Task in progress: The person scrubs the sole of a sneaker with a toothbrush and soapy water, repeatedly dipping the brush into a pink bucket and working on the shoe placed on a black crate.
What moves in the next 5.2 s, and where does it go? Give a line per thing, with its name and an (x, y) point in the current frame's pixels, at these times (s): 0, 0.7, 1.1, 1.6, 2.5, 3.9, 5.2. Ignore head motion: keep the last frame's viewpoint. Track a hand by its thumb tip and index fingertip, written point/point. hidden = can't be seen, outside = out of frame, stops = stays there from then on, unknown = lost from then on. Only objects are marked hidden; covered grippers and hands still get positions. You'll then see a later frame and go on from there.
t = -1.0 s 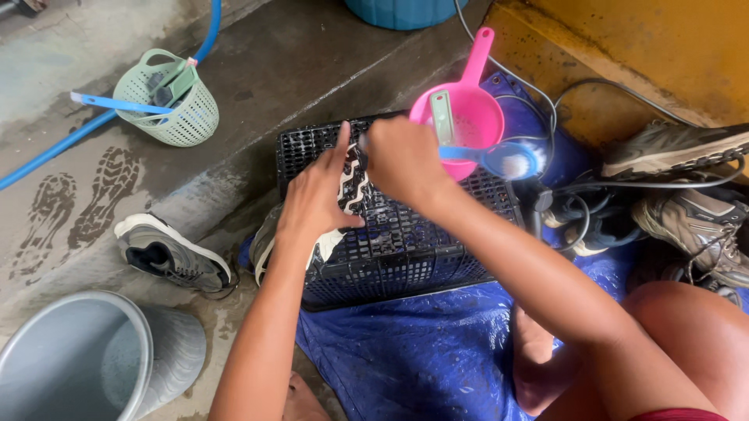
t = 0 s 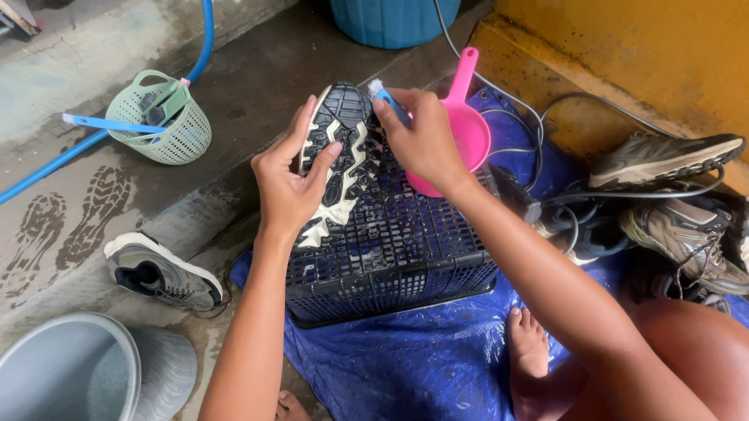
gray sneaker with black and white sole: (331, 167) (302, 210) stops
blue long-handled brush with white bristles: (401, 116) (425, 219) (422, 204) (422, 200) (420, 201) (417, 213) (417, 203)
left hand: (338, 143)/(315, 99) (345, 170)/(340, 141) stops
right hand: (370, 100)/(368, 108) (352, 204)/(354, 196) (347, 208)/(349, 198) (349, 206)/(353, 200) (351, 199)/(356, 196) (349, 205)/(352, 204) (345, 207)/(348, 202)

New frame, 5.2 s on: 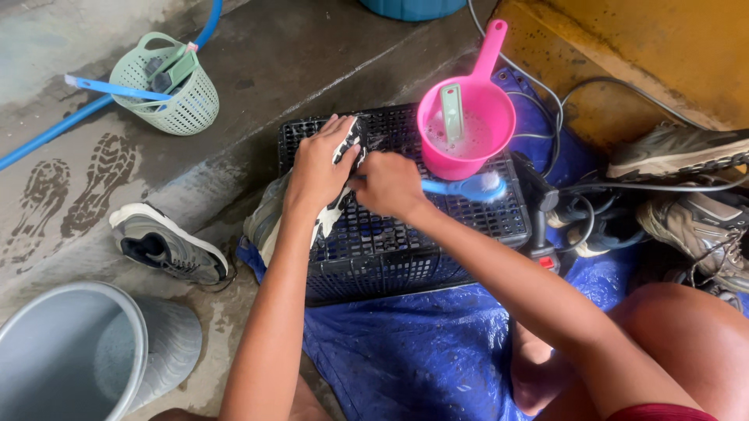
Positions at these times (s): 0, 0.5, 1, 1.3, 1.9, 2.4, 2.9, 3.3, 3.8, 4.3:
blue long-handled brush with white bristles: (429, 186) (431, 190) (427, 192) (427, 190) (427, 181) (429, 190) (428, 187) (429, 185) (422, 205) (417, 215)
right hand: (355, 186)/(358, 182) (365, 182)/(371, 182) (359, 181)/(366, 179) (360, 181)/(363, 184) (358, 187)/(362, 183) (364, 183)/(370, 177) (359, 185)/(363, 179) (360, 183)/(367, 183) (351, 204)/(366, 204) (342, 212)/(361, 213)

